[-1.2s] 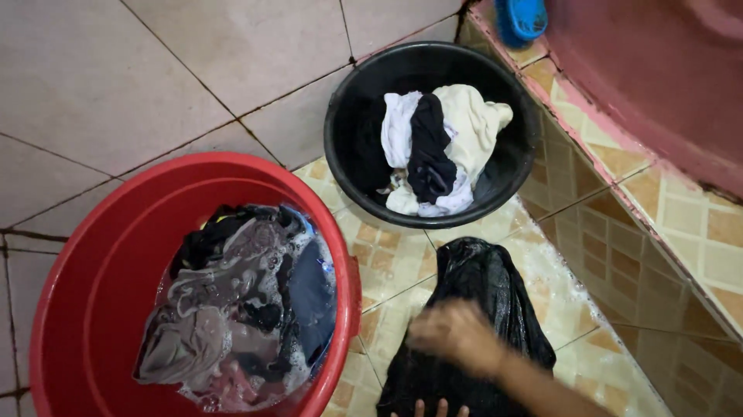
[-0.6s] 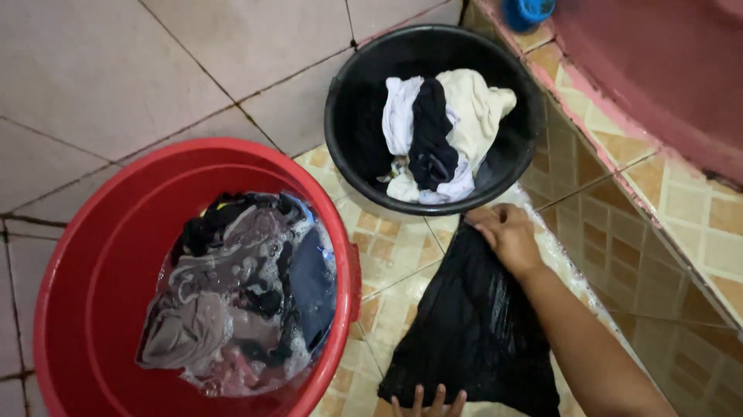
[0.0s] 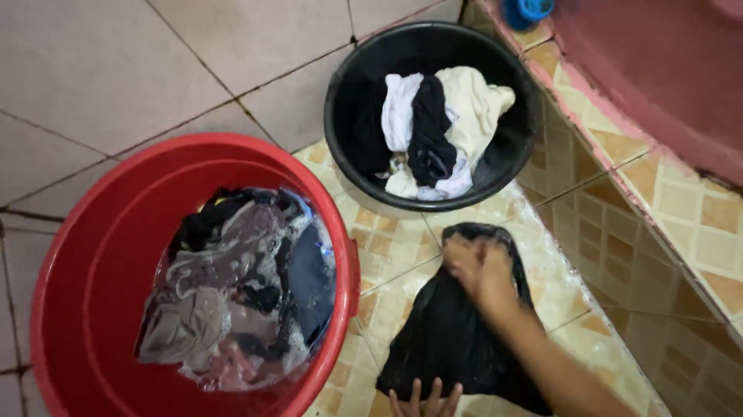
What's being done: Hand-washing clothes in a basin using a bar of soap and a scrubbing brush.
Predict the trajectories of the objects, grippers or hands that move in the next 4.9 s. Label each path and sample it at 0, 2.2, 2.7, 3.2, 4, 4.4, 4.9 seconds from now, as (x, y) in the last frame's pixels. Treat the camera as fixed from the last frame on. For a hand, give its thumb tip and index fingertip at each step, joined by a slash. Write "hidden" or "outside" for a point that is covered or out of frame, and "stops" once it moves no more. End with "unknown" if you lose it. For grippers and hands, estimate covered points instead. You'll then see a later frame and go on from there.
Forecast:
black underwear: (459, 330) (469, 315) (469, 317) (470, 332) (456, 314) (445, 323) (439, 329)
wooden scrubbing brush: (467, 250) (483, 216) (483, 214) (474, 231) (442, 365) (483, 243) (470, 273)
right hand: (459, 264)/(474, 249) (463, 253)/(461, 239) (469, 239)/(485, 226) (469, 243)/(461, 228) (456, 355)/(449, 338) (479, 261)/(490, 258) (467, 289)/(472, 280)

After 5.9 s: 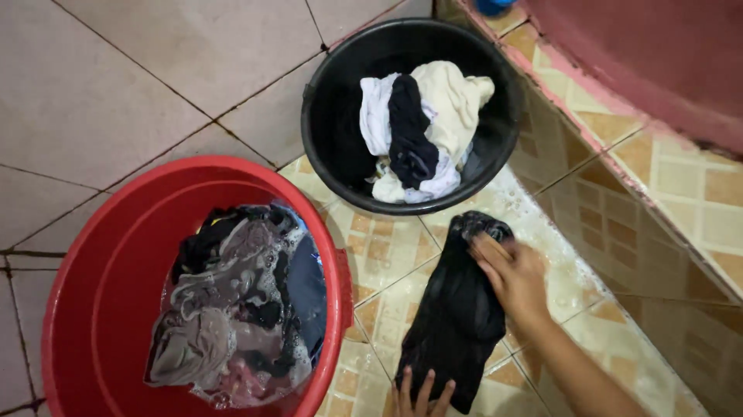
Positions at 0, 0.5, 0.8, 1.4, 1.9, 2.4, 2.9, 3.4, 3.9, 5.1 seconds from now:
black underwear: (456, 313) (483, 305) outside outside outside outside outside outside (491, 322) (352, 144)
wooden scrubbing brush: (493, 253) (574, 298) stops
grey-brown underwear: (238, 261) (238, 261) (238, 261) (238, 261) (238, 261) (238, 261) (238, 261) (238, 261) (238, 261) (266, 268)
left hand: (448, 396)/(450, 380) (423, 345)/(440, 346) (440, 306)/(473, 314) outside outside outside outside outside (502, 336)/(447, 265) (285, 315)/(288, 295)
right hand: (480, 263)/(475, 240) (465, 390)/(440, 362) outside outside outside outside outside outside (478, 307)/(489, 249) (311, 308)/(313, 304)

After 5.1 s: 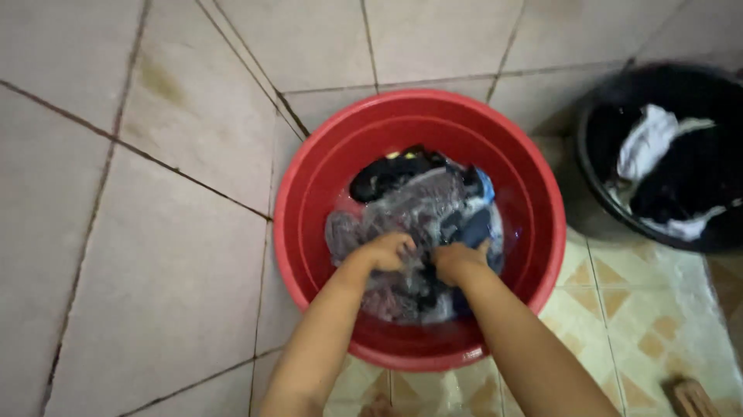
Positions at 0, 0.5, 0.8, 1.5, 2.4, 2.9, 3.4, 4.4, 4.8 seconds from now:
grey-brown underwear: (412, 214) (414, 229) (398, 228) (418, 240) (390, 238) (387, 227) (353, 204) (352, 220) (386, 222)
left hand: (404, 261)/(410, 246) (418, 243)/(424, 225) (339, 208)/(344, 220) (397, 265)/(396, 260) (396, 203)/(403, 221) (364, 198)/(379, 185) (305, 219)/(324, 157) (285, 186)/(296, 145) (361, 204)/(350, 196)
right hand: (447, 269)/(441, 266) (436, 237)/(424, 210) (465, 235)/(458, 228) (471, 251)/(466, 241) (421, 245)/(414, 225) (423, 249)/(416, 246) (432, 198)/(424, 169) (451, 237)/(451, 251) (446, 205)/(439, 210)

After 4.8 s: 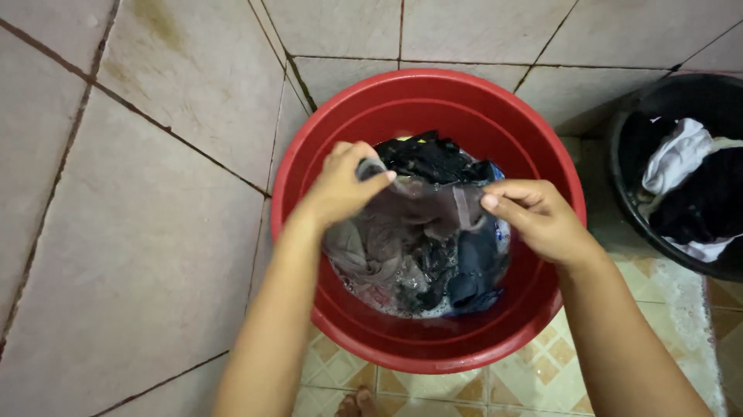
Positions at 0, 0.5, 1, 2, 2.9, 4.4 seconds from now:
wooden scrubbing brush: outside outside outside outside outside (652, 409)
grey-brown underwear: (424, 206) (485, 200) (470, 220) (407, 211) (566, 225) (546, 370)
left hand: (394, 181)/(382, 169) (450, 206)/(463, 199) (320, 161)/(341, 118) (402, 210)/(380, 193) (407, 101)/(393, 96) (492, 407)/(481, 381)
right hand: (487, 201)/(476, 204) (513, 200)/(514, 181) (671, 228)/(665, 215) (416, 216)/(422, 203) outside outside/(633, 405)

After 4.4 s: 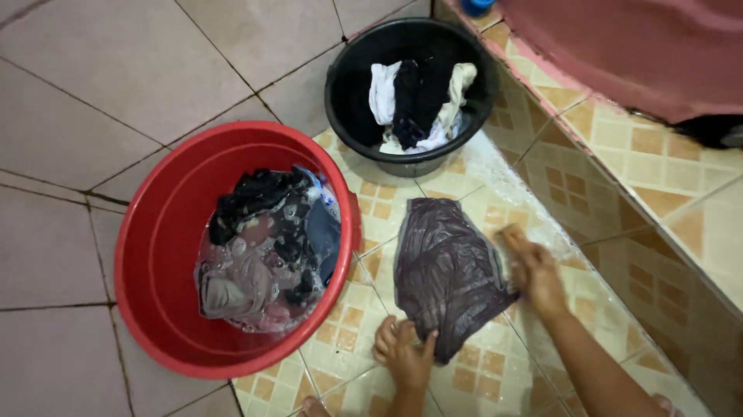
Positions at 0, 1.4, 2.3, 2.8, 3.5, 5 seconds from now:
wooden scrubbing brush: (514, 244) (483, 177) (479, 246) (467, 208) (455, 195) (444, 221)
grey-brown underwear: (447, 276) (458, 261) (440, 262) (439, 261) (443, 263) (439, 268)
left hand: (431, 334)/(411, 322) (407, 332)/(397, 336) (403, 333)/(392, 333) (403, 343)/(392, 339) stops
right hand: (509, 262)/(507, 252) (483, 171)/(465, 172) (488, 258)/(479, 247) (464, 219)/(460, 211) (451, 216)/(445, 200) (450, 233)/(440, 220)

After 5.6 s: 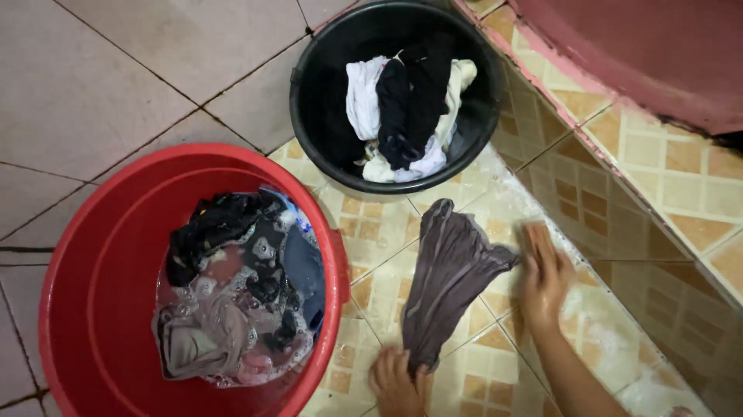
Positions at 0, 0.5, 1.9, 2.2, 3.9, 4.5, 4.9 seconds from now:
wooden scrubbing brush: (535, 244) (575, 305) (439, 276) (474, 196) (419, 325) (483, 237) (414, 353)
grey-brown underwear: (447, 278) (490, 244) (454, 273) (455, 274) (456, 255) (440, 269) (446, 270)
left hand: (425, 367)/(403, 349) (469, 227)/(471, 220) (402, 369)/(393, 368) (404, 371)/(394, 370) unknown
right hand: (530, 258)/(537, 238) (563, 325)/(570, 303) (471, 260)/(442, 251) (480, 204)/(465, 192) (428, 349)/(411, 339) (486, 256)/(484, 241) (495, 219)/(494, 202)

